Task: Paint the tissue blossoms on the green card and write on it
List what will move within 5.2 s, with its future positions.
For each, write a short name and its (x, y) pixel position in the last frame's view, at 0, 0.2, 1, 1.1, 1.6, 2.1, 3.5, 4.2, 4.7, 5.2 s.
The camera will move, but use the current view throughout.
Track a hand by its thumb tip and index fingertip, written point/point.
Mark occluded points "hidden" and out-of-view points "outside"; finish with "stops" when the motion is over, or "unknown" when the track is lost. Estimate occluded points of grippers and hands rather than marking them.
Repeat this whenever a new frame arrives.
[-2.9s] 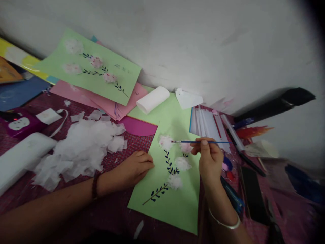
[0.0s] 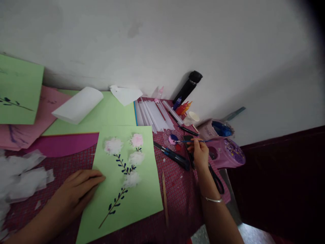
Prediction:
blue paintbrush: (190, 141) (191, 140) (133, 139) (133, 139) (138, 138) (141, 134) (194, 140) (150, 136) (138, 139) (138, 140)
right hand: (195, 138)/(191, 140) (196, 138)/(192, 140) (134, 136)/(131, 140) (134, 135)/(132, 140) (139, 135)/(136, 138) (142, 131)/(139, 135) (193, 138)/(190, 141) (154, 134)/(151, 135) (141, 137)/(138, 139) (140, 138)/(137, 140)

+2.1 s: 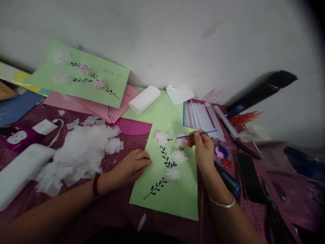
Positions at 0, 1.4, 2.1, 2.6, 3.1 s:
blue paintbrush: (192, 135) (260, 163) (204, 139) (187, 139) (187, 139)
right hand: (195, 132)/(190, 135) (261, 160)/(251, 161) (210, 139)/(206, 139) (191, 138)/(187, 138) (190, 138)/(186, 139)

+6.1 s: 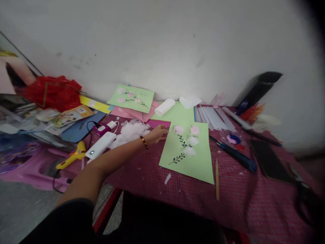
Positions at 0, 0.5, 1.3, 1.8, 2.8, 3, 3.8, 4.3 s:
blue paintbrush: hidden (288, 145) (258, 142) (207, 121) (203, 132) (199, 132) (204, 132) (209, 133)
green card with tissue blossoms: (187, 149) (183, 149) (176, 149) (170, 134) stops

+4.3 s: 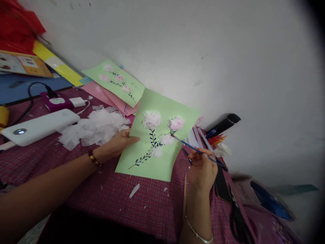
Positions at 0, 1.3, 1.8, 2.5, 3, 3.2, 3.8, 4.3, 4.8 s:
blue paintbrush: (196, 150) hidden (196, 150) (195, 152) (191, 151) (189, 153) (184, 153) (229, 165) (219, 167)
green card with tissue blossoms: (155, 137) (151, 143) (155, 145) (155, 146) (155, 147) (154, 149) (154, 149) (150, 143) (155, 145)
left hand: (140, 140)/(142, 138) (139, 144)/(143, 139) (142, 145)/(146, 139) stops

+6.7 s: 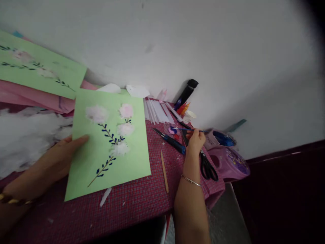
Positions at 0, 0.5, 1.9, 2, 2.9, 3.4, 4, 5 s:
blue paintbrush: (188, 129) (187, 132) (154, 132) (153, 133) (163, 130) (193, 132) (188, 132) (157, 133)
right hand: (197, 129)/(192, 129) (192, 133)/(189, 133) (159, 132)/(154, 133) (158, 132)/(154, 133) (172, 129)/(168, 130) (201, 133)/(196, 133) (191, 132)/(188, 131) (164, 134)/(160, 134)

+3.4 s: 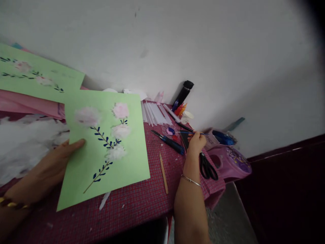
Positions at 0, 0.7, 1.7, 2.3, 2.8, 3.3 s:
blue paintbrush: (190, 132) (185, 132) (153, 134) (152, 132) (158, 131) (161, 131)
green card with tissue blossoms: (106, 144) (108, 146) (112, 149) (111, 146) (110, 145) (113, 143)
left hand: (89, 143)/(92, 141) (90, 146)/(95, 139) (91, 146)/(97, 140) (91, 146)/(99, 138) (90, 146)/(97, 139) (89, 147)/(96, 140)
right hand: (197, 132)/(193, 133) (188, 132)/(185, 132) (160, 135)/(156, 135) (160, 132)/(156, 133) (166, 132)/(163, 131) (169, 132)/(166, 131)

